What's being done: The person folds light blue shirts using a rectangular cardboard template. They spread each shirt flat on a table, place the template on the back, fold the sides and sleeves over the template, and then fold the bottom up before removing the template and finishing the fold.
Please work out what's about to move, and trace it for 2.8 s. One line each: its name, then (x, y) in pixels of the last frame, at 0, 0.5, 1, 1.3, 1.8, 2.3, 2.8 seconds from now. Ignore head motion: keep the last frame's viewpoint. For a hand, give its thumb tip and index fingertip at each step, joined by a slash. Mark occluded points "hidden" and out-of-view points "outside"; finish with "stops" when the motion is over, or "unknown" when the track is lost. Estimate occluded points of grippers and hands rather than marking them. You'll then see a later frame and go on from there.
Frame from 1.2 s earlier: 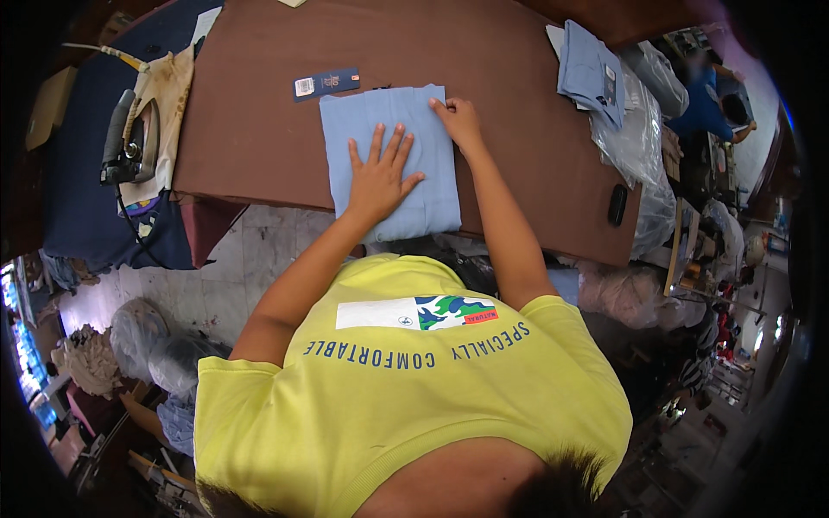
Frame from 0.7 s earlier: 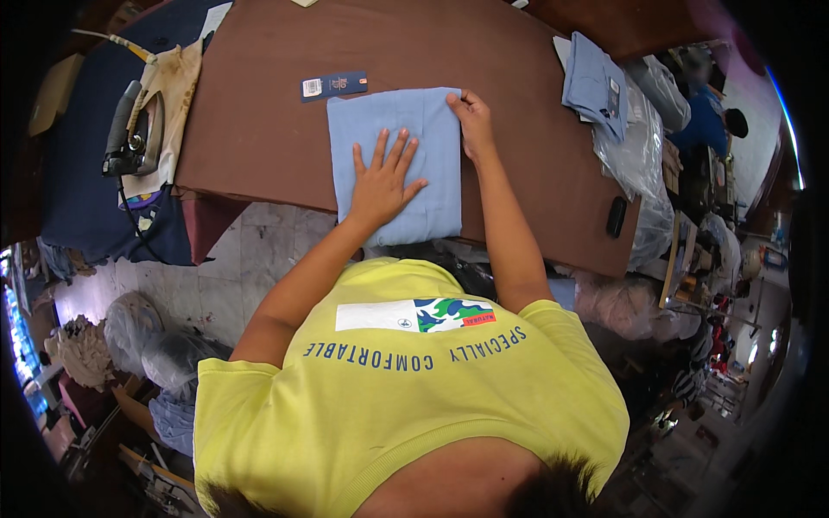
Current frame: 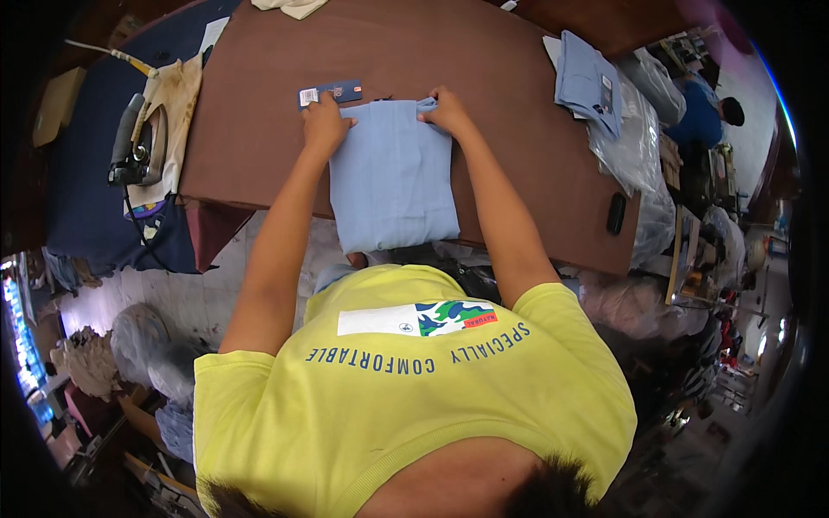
light blue folded shirt with hang tag: (392, 175) (466, 73) (483, 133) (480, 145) (474, 147) (463, 146) (467, 144)
left hand: (351, 121)/(331, 99) (422, 33)/outside (426, 180)/(442, 174) (431, 200)/(441, 186) (476, 78)/(462, 71) (425, 72)/(413, 70) (423, 137)/(412, 132)
right hand: (419, 118)/(430, 97) (532, 55)/(541, 46) (513, 196)/(512, 195) (502, 215)/(506, 208) (496, 147)/(503, 135) (516, 154)/(518, 149) (509, 160)/(512, 154)

